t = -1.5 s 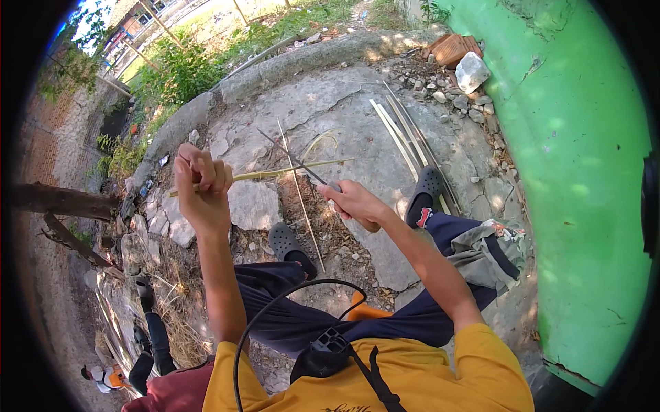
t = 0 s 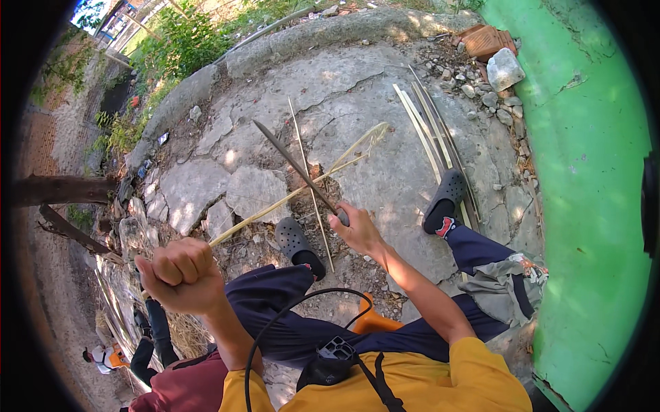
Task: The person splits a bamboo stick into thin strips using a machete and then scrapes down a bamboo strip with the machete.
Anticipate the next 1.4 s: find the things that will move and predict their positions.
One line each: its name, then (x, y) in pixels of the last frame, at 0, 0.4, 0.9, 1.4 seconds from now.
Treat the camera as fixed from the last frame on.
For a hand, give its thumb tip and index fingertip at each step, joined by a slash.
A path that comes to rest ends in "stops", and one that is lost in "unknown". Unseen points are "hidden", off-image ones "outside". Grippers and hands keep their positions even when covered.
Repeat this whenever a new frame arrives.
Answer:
machete with a dark blade: (304, 176) (331, 173) (347, 171) (373, 200)
thin yellowish bamboo strip: (278, 204) (282, 196) (269, 200) (244, 214)
left hand: (132, 256)/(171, 283) (129, 252)/(164, 280) (125, 252)/(159, 280) (69, 183)/(94, 209)
right hand: (329, 215)/(337, 214) (345, 200)/(355, 202) (356, 199)/(364, 201) (362, 221)/(369, 228)

